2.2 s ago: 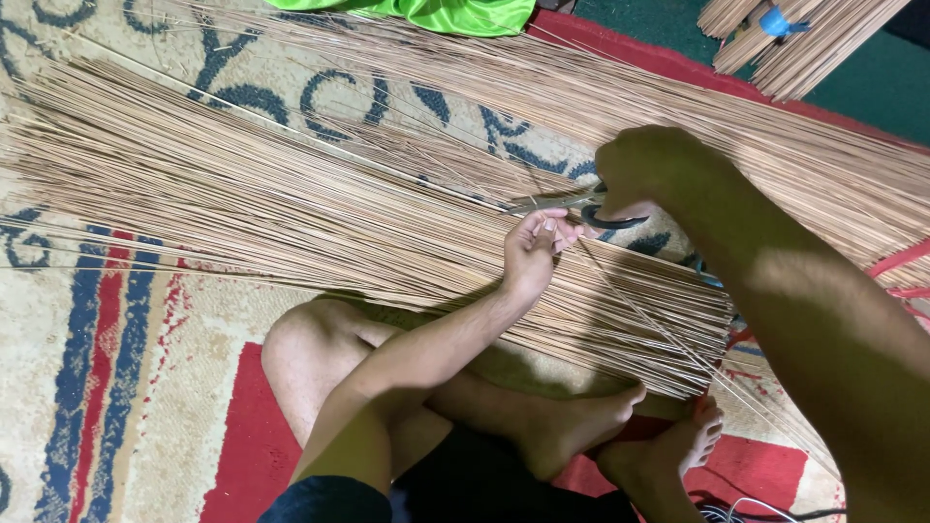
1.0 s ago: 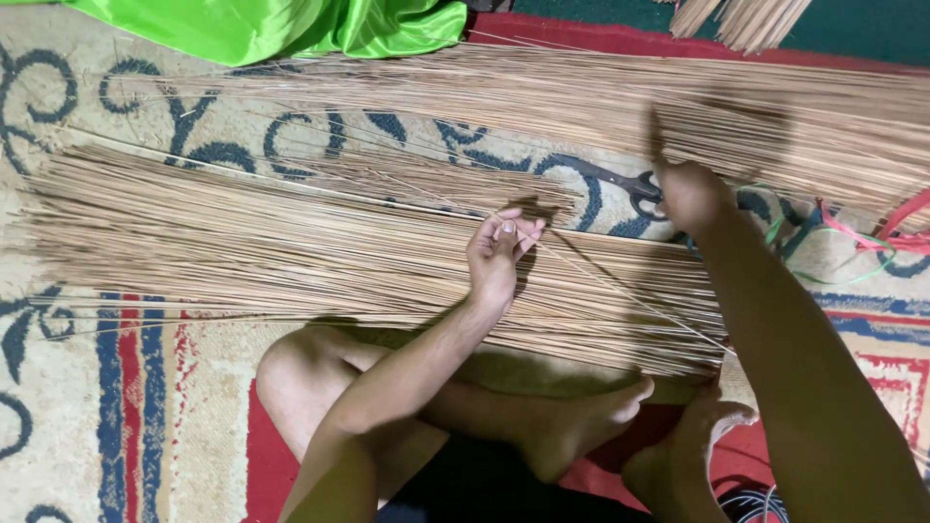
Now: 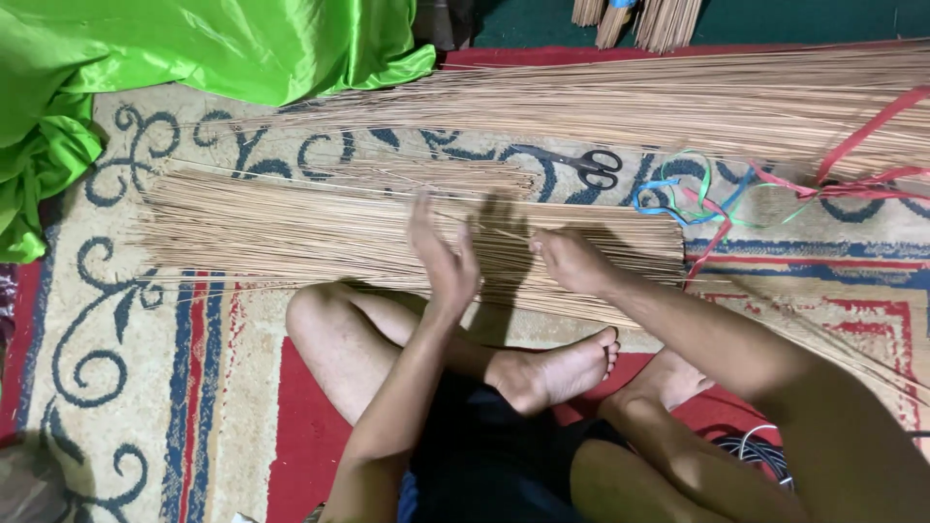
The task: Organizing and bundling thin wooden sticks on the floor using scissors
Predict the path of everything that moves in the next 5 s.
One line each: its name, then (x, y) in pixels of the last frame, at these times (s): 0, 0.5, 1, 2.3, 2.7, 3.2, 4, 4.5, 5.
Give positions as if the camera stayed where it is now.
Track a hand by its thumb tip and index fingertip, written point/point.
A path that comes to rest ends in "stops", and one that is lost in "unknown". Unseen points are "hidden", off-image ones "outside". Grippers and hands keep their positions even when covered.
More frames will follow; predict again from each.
thin wooden stick: (697, 288) (648, 279) (600, 265) (481, 252) (454, 247) (479, 244) (464, 251) hidden hidden
left hand: (459, 223)/(426, 193) (450, 253)/(444, 248) (482, 264)/(483, 261) (510, 258)/(506, 256) (524, 259)/(531, 256) (547, 257)/(545, 254) (536, 279)/(539, 268) (533, 282)/(536, 270) (520, 295)/(522, 258)
right hand: (540, 249)/(527, 251) (569, 267)/(563, 264) (576, 271)/(571, 269) (588, 265)/(584, 258) (638, 262)/(639, 260) (648, 264)/(647, 261) (699, 278)/(701, 264) (719, 287)/(728, 268) (671, 306)/(671, 280)

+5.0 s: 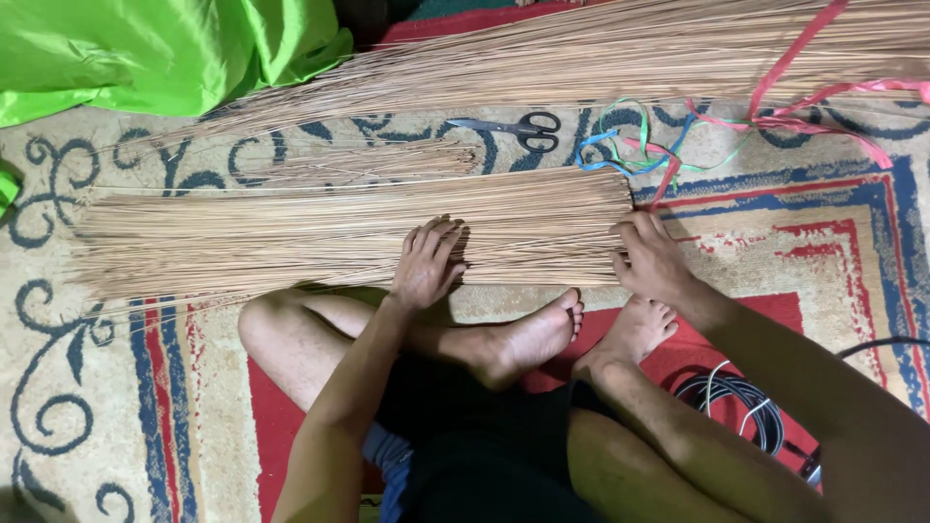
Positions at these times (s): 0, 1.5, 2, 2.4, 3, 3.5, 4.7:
left hand: (466, 268)/(461, 230) (385, 211)/(370, 202) (295, 210)/(291, 186) (308, 199)/(313, 177) (311, 202)/(318, 191) (299, 202)/(304, 191) (313, 205)/(319, 179)
right hand: (616, 255)/(612, 230) (539, 253)/(538, 200) (376, 174)/(377, 169) (355, 169)/(357, 165) (347, 163)/(353, 160) (356, 172)/(349, 157) (383, 162)/(372, 139)

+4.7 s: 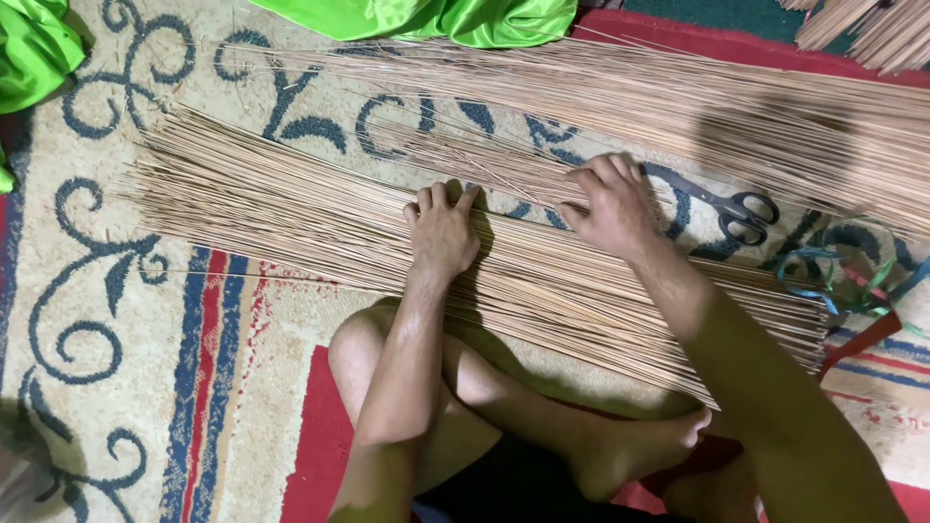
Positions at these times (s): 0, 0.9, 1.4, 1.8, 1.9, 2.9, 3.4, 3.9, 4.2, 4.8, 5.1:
thin wooden stick: hidden hidden (680, 162) (684, 165) (691, 169) (821, 363) (788, 371) (726, 352) (672, 341) (568, 315) (536, 307)
left hand: (462, 229)/(476, 196) (467, 229)/(478, 194) (471, 230)/(480, 197) (472, 233)/(480, 207) (474, 233)/(483, 209) (597, 343)/(599, 332) (553, 337)/(547, 336) (547, 323)/(543, 318) (600, 343)/(596, 336) (596, 334)/(597, 329) (594, 328)/(602, 327)
right hand: (566, 208)/(568, 177) (514, 197)/(522, 163) (597, 155)/(605, 142) (620, 166)/(624, 155) (618, 165)/(624, 158) (682, 337)/(686, 330) (704, 349)/(712, 348) (719, 355)/(722, 352) (682, 356)/(687, 353) (699, 364)/(702, 360) (736, 368)/(738, 362)

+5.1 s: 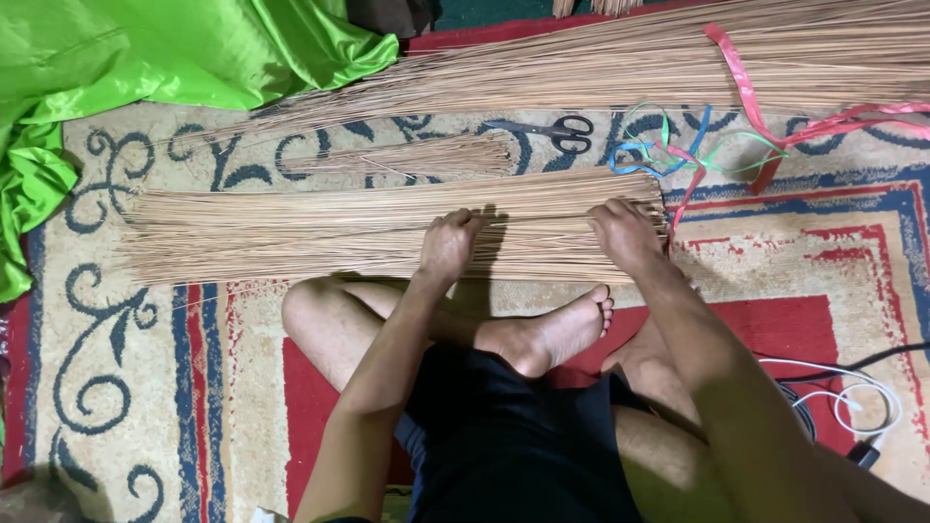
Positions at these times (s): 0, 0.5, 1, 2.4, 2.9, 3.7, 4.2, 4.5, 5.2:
thin wooden stick: (429, 227) (426, 227) (411, 227) (408, 186) (423, 196) (446, 211) (501, 220) (545, 217) (646, 223)
left hand: (476, 228)/(484, 227) (484, 232)/(494, 231) (482, 228)/(491, 228) (466, 191)/(477, 190) (458, 204)/(463, 204) (500, 225)/(506, 225) (478, 231)/(490, 229) (486, 233)/(497, 232) (472, 228)/(481, 219)
right hand: (591, 222)/(592, 219) (625, 231)/(628, 228) (632, 219)/(624, 209) (637, 187)/(651, 171) (624, 188)/(654, 172) (536, 225)/(535, 212) (554, 236)/(551, 229) (554, 234)/(547, 228) (575, 231)/(568, 224)

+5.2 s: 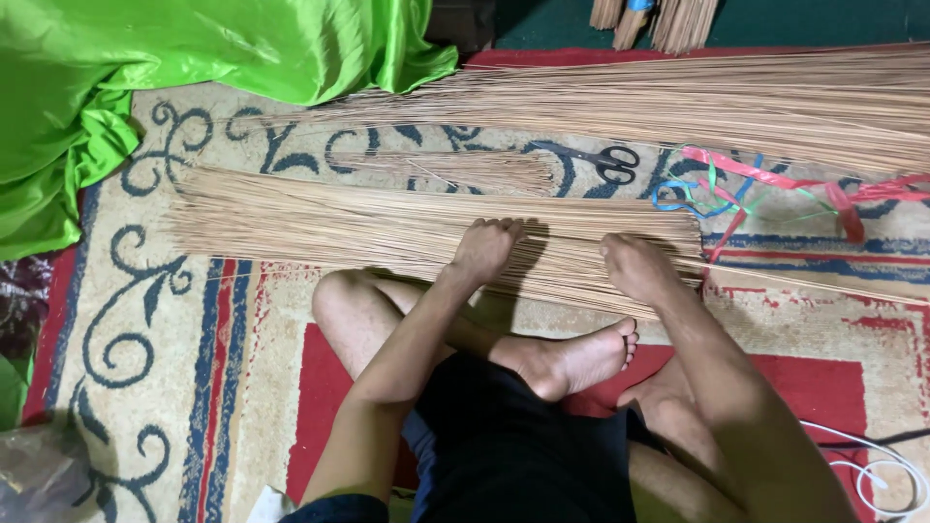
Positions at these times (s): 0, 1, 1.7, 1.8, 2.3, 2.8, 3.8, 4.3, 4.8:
black-handled scissors: (596, 160) (596, 160) (596, 160) (596, 160) (596, 160) (596, 160) (556, 148) (530, 145) (536, 151)
thin wooden stick: (683, 263) (681, 288) (714, 318) (711, 319) (716, 297) (688, 264) (646, 238) (634, 239) (634, 243)
left hand: (507, 243)/(517, 236) (530, 261)/(544, 255) (524, 266)/(530, 263) (513, 259)/(520, 258) (507, 239)/(474, 224) (505, 219)/(512, 206) (520, 187)/(526, 174) stops
right hand: (609, 261)/(604, 253) (567, 266)/(567, 268) (543, 266)/(539, 272) (540, 261)/(538, 267) (545, 238)/(539, 242) (561, 201)/(558, 204) (584, 167)/(589, 160) (544, 158)/(566, 138) (555, 144)/(567, 147)

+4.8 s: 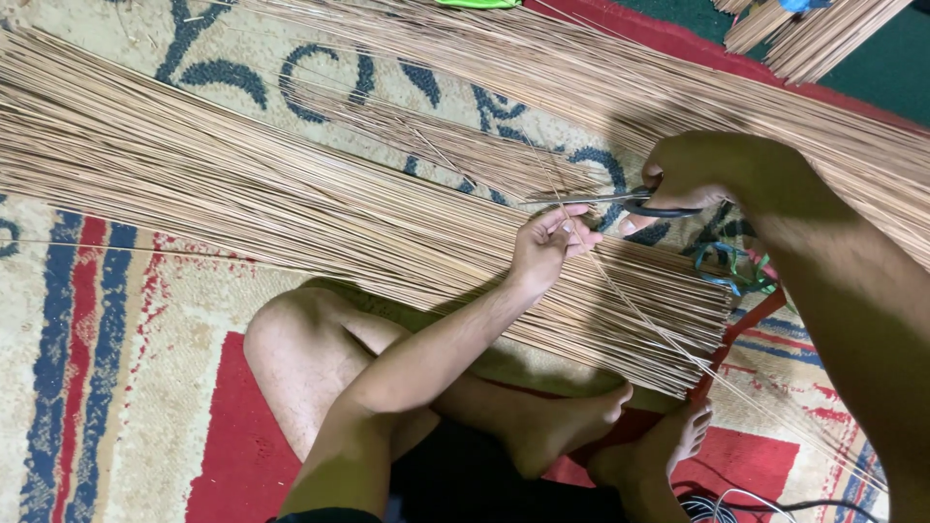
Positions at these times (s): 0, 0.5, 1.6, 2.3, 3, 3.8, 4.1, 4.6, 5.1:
black-handled scissors: (613, 199) (603, 197) (634, 195) stops
thin wooden stick: (705, 368) (704, 359) (748, 372) (727, 377) (670, 328) (647, 319) (612, 313) (505, 301) (481, 284)
left hand: (573, 227)/(588, 215) (567, 229)/(583, 217) (526, 211)/(538, 196) (522, 283)/(533, 276) (512, 280)/(504, 276) (529, 290)/(516, 280) (545, 305)/(550, 299) (546, 333)/(555, 324) (520, 307)/(536, 301)
right hand: (648, 206)/(659, 211) (629, 218)/(657, 208) (593, 267)/(580, 270) (564, 292)/(558, 294) (605, 311)/(594, 306) (619, 324)/(614, 323) (604, 327)/(599, 323) (598, 328)/(595, 323) (626, 335)/(623, 327)

